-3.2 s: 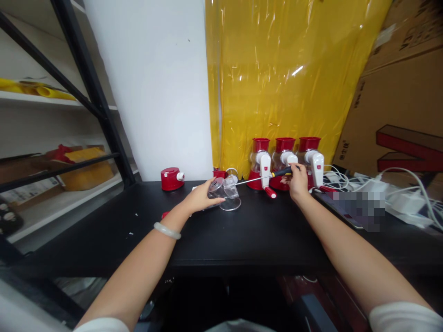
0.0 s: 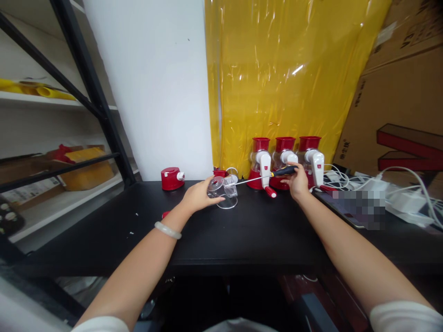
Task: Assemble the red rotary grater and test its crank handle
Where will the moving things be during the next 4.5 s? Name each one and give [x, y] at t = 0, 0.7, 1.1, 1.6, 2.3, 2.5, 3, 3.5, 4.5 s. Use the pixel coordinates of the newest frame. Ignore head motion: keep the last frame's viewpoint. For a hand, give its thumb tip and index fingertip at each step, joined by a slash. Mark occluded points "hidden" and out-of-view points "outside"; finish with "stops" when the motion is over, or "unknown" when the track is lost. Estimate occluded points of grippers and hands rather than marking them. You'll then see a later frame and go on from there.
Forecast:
right hand: [295, 165]/[289, 164] [295, 165]/[288, 164] [290, 163]/[288, 166] [290, 165]/[286, 162] [288, 165]/[286, 163] [291, 163]/[287, 167] [289, 166]/[287, 165] [293, 168]/[285, 162] [285, 163]/[282, 162]

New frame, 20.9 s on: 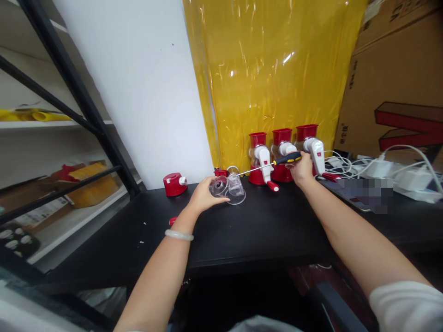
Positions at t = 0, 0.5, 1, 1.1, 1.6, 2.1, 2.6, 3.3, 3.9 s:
clear plastic grater housing: [227, 187] [226, 188] [226, 188] [226, 188] [225, 188] [225, 188] [223, 184] [206, 170] [198, 172]
black and yellow screwdriver: [272, 164] [270, 166] [270, 165] [270, 166] [270, 166] [270, 166] [267, 166] [262, 171] [258, 189]
left hand: [228, 200]/[219, 179] [227, 200]/[219, 178] [226, 201]/[220, 179] [227, 201]/[220, 179] [227, 201]/[220, 179] [227, 201]/[219, 179] [225, 196]/[216, 175] [207, 174]/[192, 171] [187, 169]/[195, 170]
right hand: [302, 147]/[292, 152] [295, 148]/[289, 156] [293, 152]/[287, 154] [292, 151]/[288, 154] [294, 151]/[286, 153] [296, 151]/[287, 154] [291, 151]/[287, 159] [281, 158]/[277, 161] [260, 198]/[263, 194]

